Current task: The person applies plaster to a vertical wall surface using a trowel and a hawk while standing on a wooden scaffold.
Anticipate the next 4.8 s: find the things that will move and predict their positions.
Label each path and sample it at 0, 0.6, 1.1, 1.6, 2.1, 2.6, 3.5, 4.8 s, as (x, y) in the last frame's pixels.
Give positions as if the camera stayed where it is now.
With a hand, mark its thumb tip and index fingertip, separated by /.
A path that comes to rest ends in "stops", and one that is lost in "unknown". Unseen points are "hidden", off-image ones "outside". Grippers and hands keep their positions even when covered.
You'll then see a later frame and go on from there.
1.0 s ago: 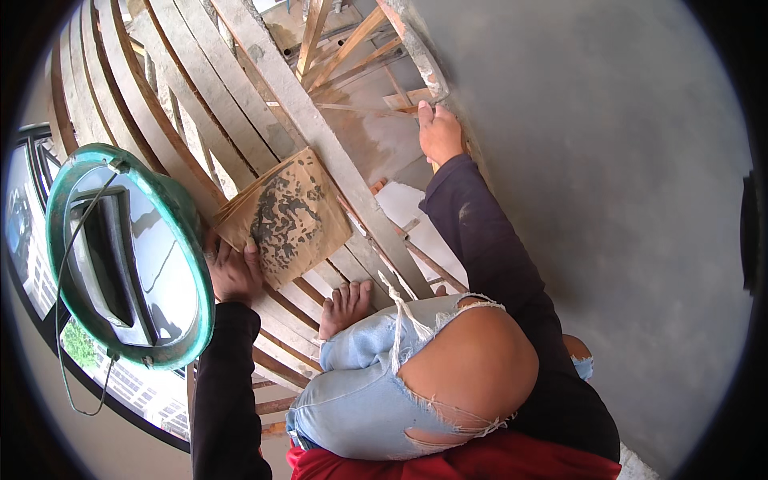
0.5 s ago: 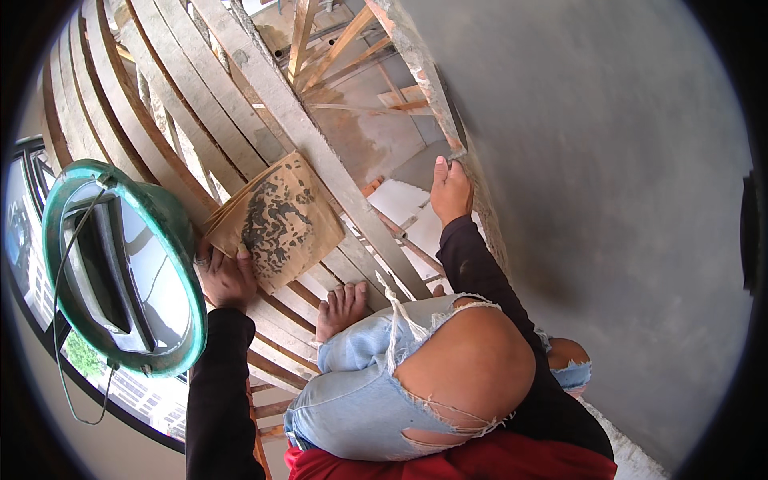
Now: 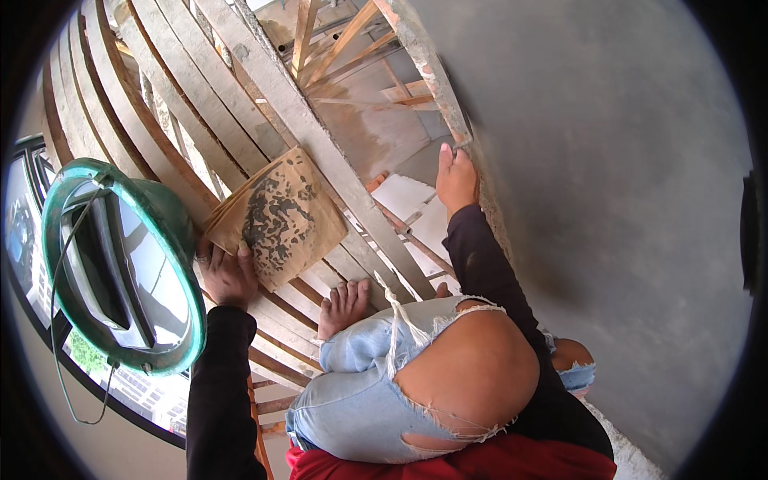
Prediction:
pointed steel trowel with wooden handle: (461, 134) (473, 159) (474, 163) (479, 182) (469, 171) (487, 207) (487, 229) (442, 199)
left hand: (242, 246)/(235, 228) (240, 246)/(232, 225) (239, 246)/(229, 224) (236, 245)/(227, 225) (234, 244)/(226, 224) (232, 244)/(224, 224) (230, 242)/(218, 226) (242, 242)/(234, 221)
right hand: (441, 143)/(446, 156) (455, 176)/(459, 186) (452, 174)/(455, 187) (461, 198)/(465, 208) (457, 186)/(460, 199) (473, 222)/(476, 233) (481, 250)/(485, 262) (460, 243)/(470, 235)

